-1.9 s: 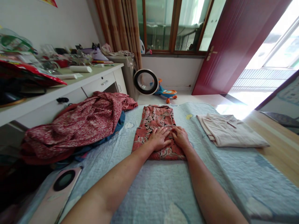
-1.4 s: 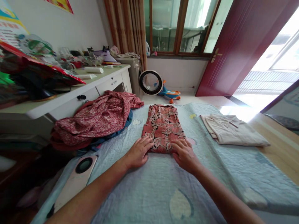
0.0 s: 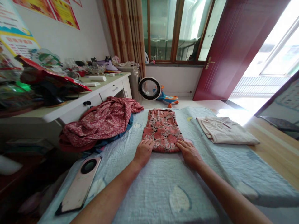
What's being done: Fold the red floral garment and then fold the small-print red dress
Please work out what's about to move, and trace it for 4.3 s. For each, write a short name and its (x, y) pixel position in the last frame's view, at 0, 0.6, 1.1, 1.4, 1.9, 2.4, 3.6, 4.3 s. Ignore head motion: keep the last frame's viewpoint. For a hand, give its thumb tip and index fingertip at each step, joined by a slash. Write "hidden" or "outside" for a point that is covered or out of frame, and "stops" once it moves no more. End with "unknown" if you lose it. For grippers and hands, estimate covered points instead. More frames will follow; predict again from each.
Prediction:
red floral shirt: (162, 130) (162, 129) (163, 136) (163, 148) (165, 161) (166, 145) (164, 141) (162, 140)
left hand: (151, 146)/(156, 143) (151, 144)/(155, 141) (148, 156)/(154, 152) (148, 173)/(155, 168) (140, 190)/(153, 190) (148, 134)/(154, 134) (150, 123)/(151, 121) (161, 139)/(161, 130)
right hand: (182, 149)/(175, 144) (183, 146)/(176, 142) (188, 157)/(180, 155) (192, 173)/(186, 174) (204, 192)/(197, 198) (188, 138)/(185, 136) (177, 126)/(176, 126) (163, 135)/(162, 130)

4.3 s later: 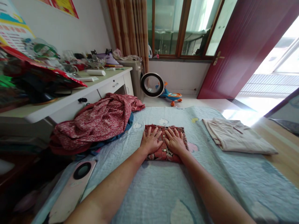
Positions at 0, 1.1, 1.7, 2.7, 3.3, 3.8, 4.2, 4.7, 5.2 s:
red floral shirt: (164, 143) (165, 144) (174, 121) (168, 153) (170, 155) (168, 154) (169, 154) (166, 155) (167, 156)
left hand: (162, 142)/(162, 132) (156, 131)/(155, 129) (156, 118)/(158, 114) (147, 164)/(151, 159) (142, 155)/(141, 157) (132, 156)/(137, 156) (135, 161)/(141, 160) (148, 162)/(147, 163) (139, 158)/(134, 152)
right hand: (164, 138)/(164, 131) (180, 133)/(178, 131) (195, 125)/(193, 118) (168, 177)/(166, 162) (152, 173)/(149, 156) (154, 168)/(148, 163) (152, 175)/(147, 166) (174, 162)/(172, 151) (181, 138)/(181, 134)

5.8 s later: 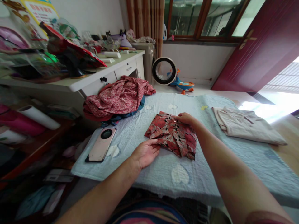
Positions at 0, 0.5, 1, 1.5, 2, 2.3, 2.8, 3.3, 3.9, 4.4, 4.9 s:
red floral shirt: (172, 134) (174, 133) (175, 134) (162, 146) (163, 146) (163, 145) (165, 145) (165, 140) (166, 145) stops
left hand: (156, 142)/(158, 139) (168, 139)/(163, 131) (161, 129)/(158, 123) (154, 123)/(152, 125) (146, 149)/(149, 145) (146, 140)/(147, 138) (146, 150)/(146, 146) (143, 126)/(145, 125) (149, 144)/(145, 129) (150, 149)/(152, 146) (160, 163)/(162, 161)
right hand: (174, 118)/(177, 119) (178, 120)/(177, 120) (188, 121)/(186, 119) (186, 150)/(187, 150) (172, 128)/(171, 124) (173, 128)/(172, 127) (170, 129)/(169, 128) (181, 130)/(182, 124) (183, 151)/(188, 139) (182, 151)/(182, 150) (166, 163)/(167, 164)

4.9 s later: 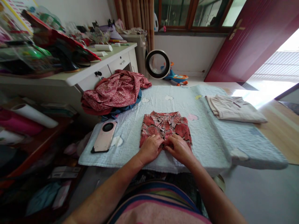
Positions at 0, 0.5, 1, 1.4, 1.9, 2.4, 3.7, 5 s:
left hand: (162, 147)/(163, 146) (163, 146)/(163, 148) (163, 146)/(164, 147) (163, 145)/(164, 147) (165, 148)/(164, 148) (162, 136)/(165, 136) (154, 121)/(160, 118) (170, 127)/(168, 119)
right hand: (167, 146)/(168, 147) (169, 145)/(168, 149) (169, 145)/(165, 146) (165, 144)/(164, 148) (168, 142)/(165, 139) (171, 127)/(167, 127) (170, 122)/(167, 120) (179, 121)/(176, 119)

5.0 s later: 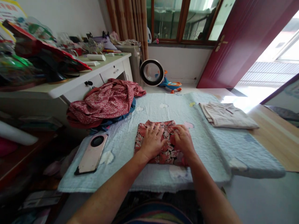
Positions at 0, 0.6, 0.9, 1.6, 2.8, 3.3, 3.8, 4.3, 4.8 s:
left hand: (165, 138)/(164, 129) (167, 145)/(164, 132) (167, 145)/(165, 132) (167, 144)/(165, 133) (140, 135)/(142, 131) (134, 148)/(136, 148) (138, 154)/(133, 161) (138, 159)/(136, 161) (141, 155)/(139, 158)
right hand: (175, 131)/(171, 129) (181, 128)/(179, 128) (179, 126)/(177, 128) (175, 132)/(171, 128) (167, 132)/(165, 126) (183, 148)/(183, 147) (182, 153)/(182, 153) (182, 156)/(183, 156) (183, 155)/(183, 154)

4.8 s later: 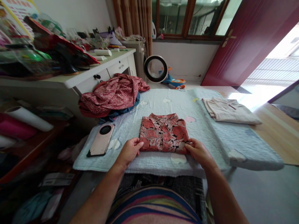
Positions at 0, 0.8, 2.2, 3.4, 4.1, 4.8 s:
left hand: (145, 142)/(143, 145) (142, 136)/(141, 134) (145, 132)/(147, 126) (159, 118)/(158, 119) (165, 127)/(166, 122) (177, 119)/(178, 117)
right hand: (184, 144)/(184, 144) (187, 133)/(187, 131) (161, 143)/(160, 134) (161, 143)/(160, 134) (176, 132)/(173, 128) (183, 123)/(182, 122)

